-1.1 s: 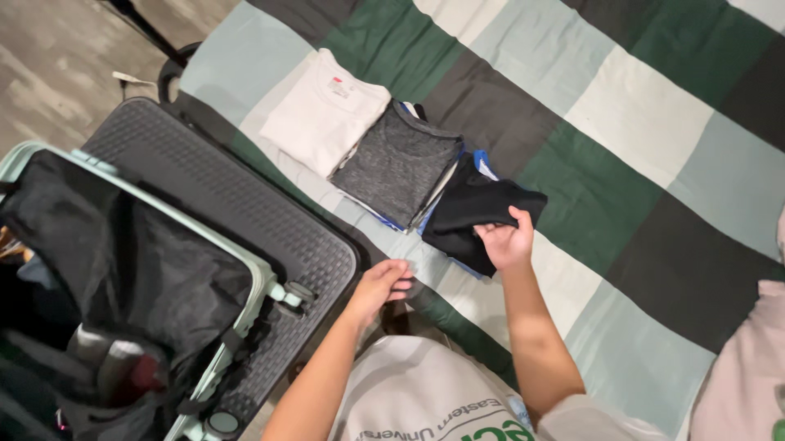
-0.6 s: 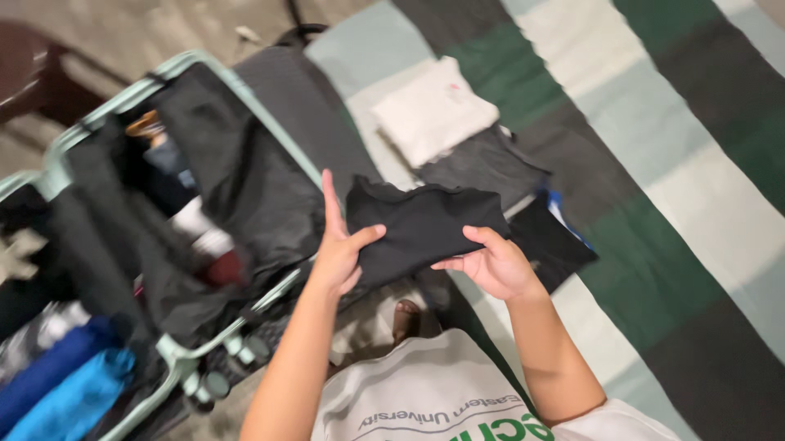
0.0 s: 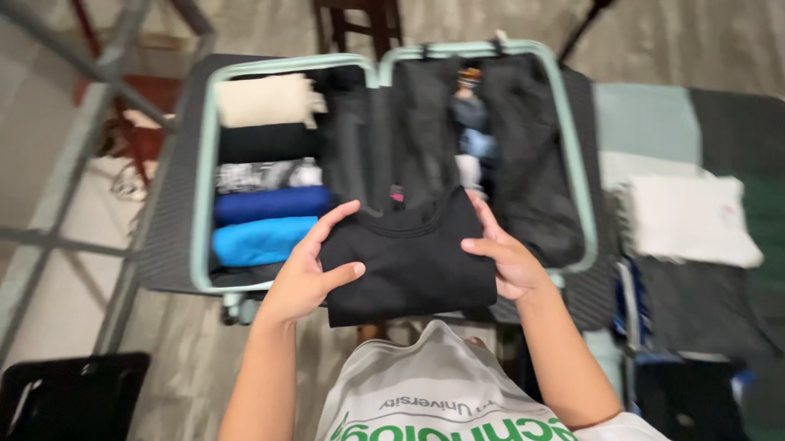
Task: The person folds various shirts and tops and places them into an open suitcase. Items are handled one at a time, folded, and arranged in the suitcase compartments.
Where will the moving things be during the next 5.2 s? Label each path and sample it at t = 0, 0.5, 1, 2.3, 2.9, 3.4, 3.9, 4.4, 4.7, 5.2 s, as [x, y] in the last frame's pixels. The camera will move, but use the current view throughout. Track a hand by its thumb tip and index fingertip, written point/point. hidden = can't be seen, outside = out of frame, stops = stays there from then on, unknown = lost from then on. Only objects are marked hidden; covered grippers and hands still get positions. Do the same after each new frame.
black sleeveless top: [408, 263] [217, 147] [245, 173] [248, 160] [233, 173] [246, 185] [241, 183] [244, 177] [240, 167] [242, 159]
left hand: [363, 273]/[358, 204] [216, 181]/[205, 131] [256, 234]/[242, 206] [268, 209]/[264, 184] [263, 218]/[263, 201] [274, 232]/[277, 209] [266, 207]/[261, 195] [261, 218]/[250, 194] [253, 195]/[247, 178] [237, 170]/[235, 155]
right hand: [465, 242]/[458, 193] [298, 155]/[285, 138] [331, 197]/[323, 186] [325, 180]/[331, 189] [305, 204]/[306, 186] [310, 166]/[320, 162] [301, 171]/[301, 168] [301, 176]/[306, 177] [289, 179]/[292, 163] [277, 162]/[299, 160]

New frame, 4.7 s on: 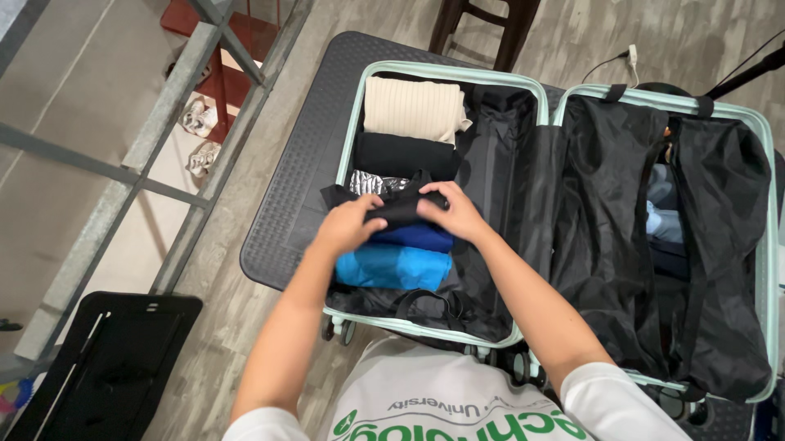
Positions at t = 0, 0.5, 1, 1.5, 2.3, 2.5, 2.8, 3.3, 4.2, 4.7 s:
black sleeveless top: [395, 206] [395, 194] [399, 206] [400, 296] [401, 293] [400, 294] [410, 300] [512, 355] hidden hidden
left hand: [382, 224]/[378, 202] [372, 194]/[374, 178] [370, 232]/[378, 187] [370, 308]/[384, 274] [361, 287]/[381, 270] [360, 274]/[378, 271] [376, 292]/[386, 272] outside outside outside/[684, 440]
right hand: [420, 212]/[424, 192] [407, 186]/[425, 184] [428, 200]/[423, 192] [418, 301]/[426, 284] [423, 305]/[441, 313] [421, 309]/[442, 318] [420, 311]/[436, 294] [675, 422]/[674, 422] outside outside

